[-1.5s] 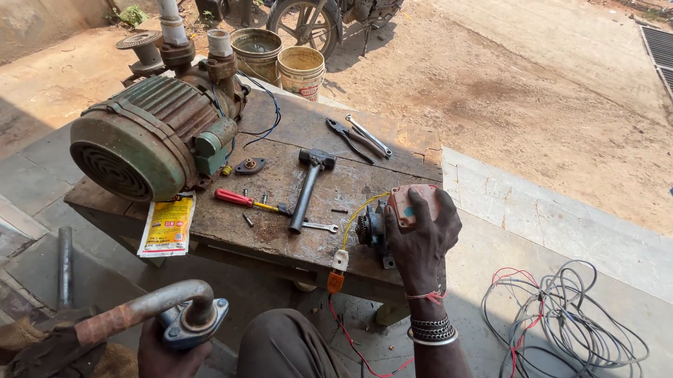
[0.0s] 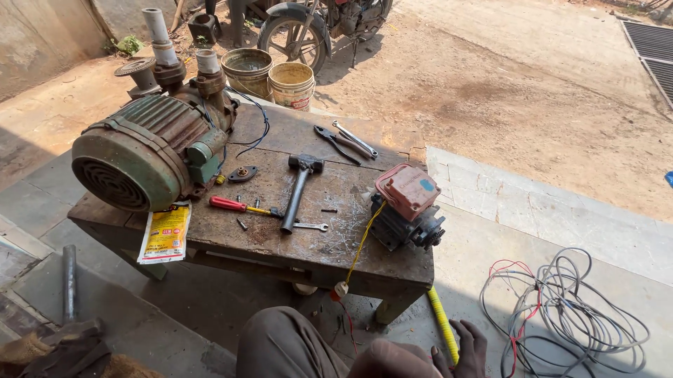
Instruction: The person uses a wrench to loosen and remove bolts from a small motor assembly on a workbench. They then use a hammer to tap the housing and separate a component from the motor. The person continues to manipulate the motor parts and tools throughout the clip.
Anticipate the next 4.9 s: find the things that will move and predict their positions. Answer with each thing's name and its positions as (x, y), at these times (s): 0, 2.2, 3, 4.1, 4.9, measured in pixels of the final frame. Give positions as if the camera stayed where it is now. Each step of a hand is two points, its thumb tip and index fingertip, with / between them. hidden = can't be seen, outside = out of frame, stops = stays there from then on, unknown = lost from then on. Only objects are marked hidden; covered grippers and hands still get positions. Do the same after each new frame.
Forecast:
small motor with pink terminal box: (406, 208) (406, 208) (406, 208) (400, 210) (403, 226)
blue pump housing with bent metal pipe: hidden (293, 207) (324, 192) stops
left hand: outside (310, 222)/(311, 216) (293, 198)/(285, 183) (396, 183)/(385, 166) (405, 192)/(396, 187)

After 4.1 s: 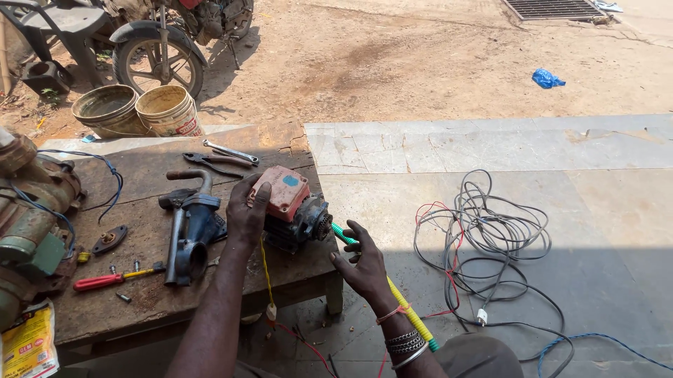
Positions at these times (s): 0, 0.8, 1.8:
small motor with pink terminal box: (288, 208) (298, 221) (295, 217)
left hand: (270, 184)/(259, 170) (277, 192)/(275, 187) (257, 324)/(223, 299)
right hand: (330, 258)/(346, 221) (309, 259)/(335, 222) (353, 322)/(362, 290)

